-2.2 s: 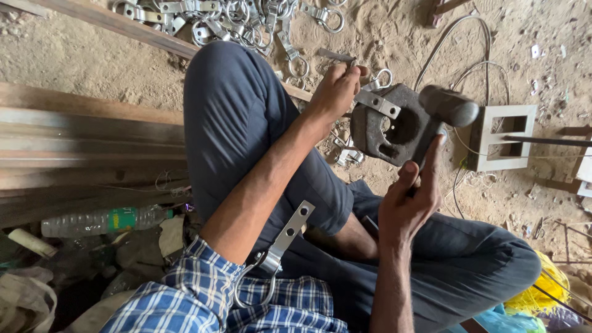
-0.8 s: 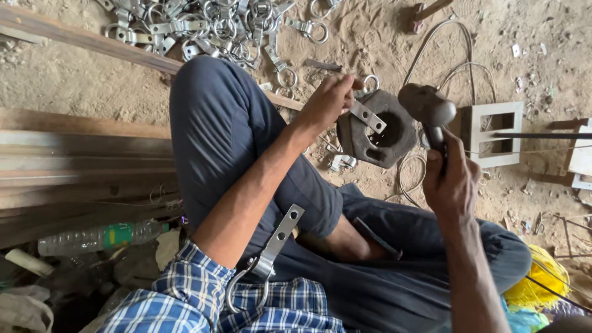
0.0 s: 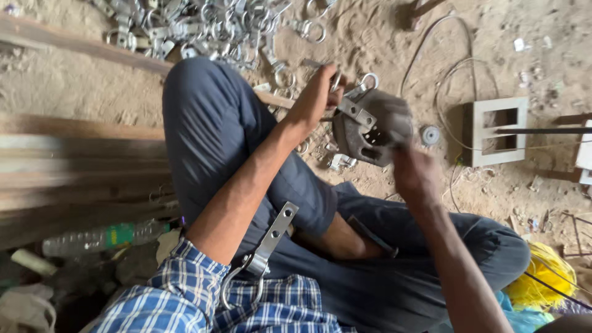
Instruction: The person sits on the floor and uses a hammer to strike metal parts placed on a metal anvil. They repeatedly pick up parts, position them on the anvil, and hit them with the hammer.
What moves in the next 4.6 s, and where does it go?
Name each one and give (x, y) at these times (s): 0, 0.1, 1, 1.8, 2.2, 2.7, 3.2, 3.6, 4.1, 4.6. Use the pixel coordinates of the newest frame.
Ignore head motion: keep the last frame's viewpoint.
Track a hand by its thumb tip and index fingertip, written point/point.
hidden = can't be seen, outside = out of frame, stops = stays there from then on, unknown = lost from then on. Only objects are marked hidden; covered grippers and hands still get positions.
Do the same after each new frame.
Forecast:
dark steel hammer: (400, 134) (383, 124) (402, 134) (447, 163) (459, 158) (459, 158) (459, 158) (459, 158) (419, 149) (449, 130)
shiny steel bracket with ring: (346, 105) (340, 102) (351, 91) (393, 119) (386, 143) (375, 160) (383, 150) (384, 137) (344, 112) (351, 131)
left hand: (330, 69)/(343, 91) (329, 72)/(339, 93) (328, 92)/(291, 106) (370, 89)/(342, 108) (388, 117)/(382, 84) (355, 160)/(382, 136) (371, 142)/(376, 128) (373, 139)/(382, 124) (331, 119)/(329, 117) (349, 145)/(349, 129)
right hand: (400, 153)/(408, 138) (383, 152)/(393, 140) (393, 155)/(402, 145) (410, 172)/(403, 175) (415, 171)/(397, 194) (409, 171)/(387, 197) (418, 158)/(398, 191) (420, 146)/(405, 174) (391, 150)/(404, 146) (434, 148)/(440, 148)

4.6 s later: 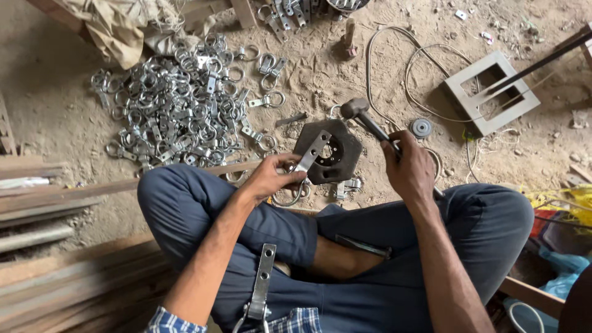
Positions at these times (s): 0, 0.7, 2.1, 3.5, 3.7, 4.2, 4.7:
dark steel hammer: (372, 128) (340, 160) (357, 148) (317, 149) (325, 159) (341, 178) (343, 183)
shiny steel bracket with ring: (305, 164) (306, 176) (315, 167) (318, 162) (317, 160) (317, 161) (296, 159)
left hand: (304, 176)/(306, 162) (307, 167)/(285, 157) (307, 168)/(292, 156) (310, 163)/(299, 163) (310, 162)/(304, 165) (318, 166)/(311, 177) (297, 165)/(287, 156)
right hand: (383, 144)/(392, 141) (361, 174)/(365, 175) (378, 165)/(371, 172) (344, 182)/(339, 190) (335, 179)/(330, 187) (364, 188)/(350, 199) (365, 190)/(351, 202)

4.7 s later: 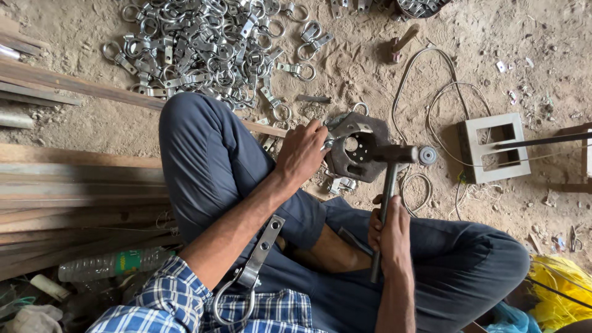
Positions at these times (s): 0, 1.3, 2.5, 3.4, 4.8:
dark steel hammer: (389, 183) (364, 151) (391, 149) (390, 149) (386, 186)
shiny steel bracket with ring: (327, 143) (331, 134) (340, 127) (327, 153) (313, 124)
left hand: (325, 150)/(320, 137) (310, 145)/(317, 125) (330, 137)/(337, 132) (331, 144)/(329, 162) (309, 123)/(313, 128)
right hand: (397, 197)/(374, 204) (355, 168)/(352, 174) (396, 166)/(402, 168) (393, 167)/(380, 181) (377, 133)/(378, 123)

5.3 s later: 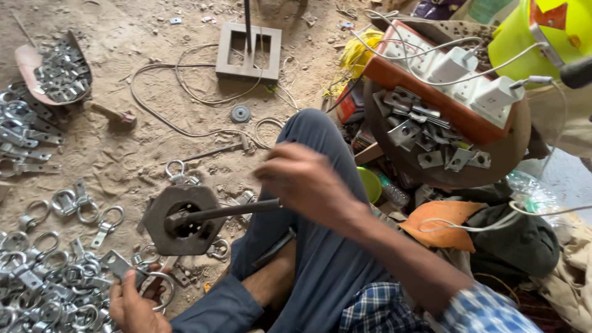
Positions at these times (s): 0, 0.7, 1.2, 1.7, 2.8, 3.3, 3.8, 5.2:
dark steel hammer: (215, 214) (215, 214) (215, 214) (208, 209) (184, 199) (187, 204) (209, 184) (245, 177)
shiny steel bracket with ring: (137, 278) (138, 263) (126, 269) (146, 257) (164, 225) (164, 228) (164, 223) (186, 224)
left hand: (127, 272)/(134, 267) (134, 266)/(131, 250) (134, 265)/(130, 255) (159, 252)/(129, 257) (141, 244)/(139, 226) (145, 242)/(140, 227) (143, 239)/(135, 225) (198, 243)/(163, 214)
right hand: (262, 185)/(256, 176) (398, 120)/(395, 108) (421, 115)/(414, 101) (211, 229)/(205, 207) (193, 214)/(172, 203) (195, 215)/(174, 205) (212, 203)/(195, 177) (241, 189)/(234, 175)

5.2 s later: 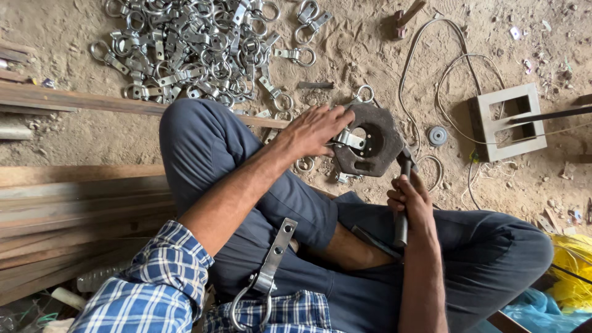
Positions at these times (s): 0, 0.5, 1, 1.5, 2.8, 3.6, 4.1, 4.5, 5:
dark steel hammer: (404, 174) (403, 177) (450, 115) (377, 128) (379, 130) (379, 131) (375, 122) (409, 121) (402, 122)
shiny steel bracket with ring: (343, 137) (344, 126) (336, 106) (330, 104) (328, 101) (329, 101) (326, 98) (332, 115) (341, 112)
left hand: (326, 154)/(348, 114) (327, 139)/(352, 106) (319, 105)/(330, 92) (316, 94)/(325, 89) (314, 89)/(319, 88) (312, 91)/(320, 90) (313, 86)/(322, 84) (324, 104)/(327, 102) (337, 99)/(342, 102)
right hand: (402, 178)/(405, 163) (398, 174)/(403, 163) (439, 142)/(468, 111) (388, 148)/(377, 123) (389, 149)/(385, 123) (388, 158)/(381, 131) (382, 148)/(379, 119) (408, 144)/(419, 117) (403, 145)/(412, 118)

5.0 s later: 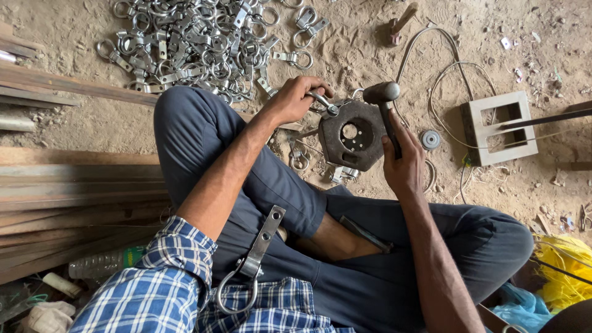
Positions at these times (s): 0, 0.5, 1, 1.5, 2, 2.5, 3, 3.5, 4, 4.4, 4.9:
dark steel hammer: (387, 117) (374, 119) (375, 117) (368, 120) (365, 121) (367, 121) (372, 126) (418, 151) (403, 151) stops
shiny steel bracket with ring: (328, 107) (322, 103) (319, 105) (315, 103) (314, 106) (321, 100) (243, 22) hidden hidden hidden hidden
left hand: (324, 94)/(329, 97) (311, 95)/(311, 96) (308, 88)/(304, 98) (306, 86)/(295, 97) (307, 85)/(299, 96) (309, 87)/(299, 94) (268, 34)/(229, 28) (330, 170)/(352, 98) (348, 131)/(352, 97) (345, 128)/(348, 103) (351, 123)/(349, 98)
right hand: (385, 138)/(393, 111) (374, 140)/(377, 113) (383, 135)/(381, 110) (375, 142)/(371, 114) (373, 140)/(369, 111) (374, 148)/(370, 119) (376, 145)/(379, 115) (416, 152)/(411, 154) (404, 150)/(396, 152) (404, 148)/(397, 152) (398, 150)/(393, 151)

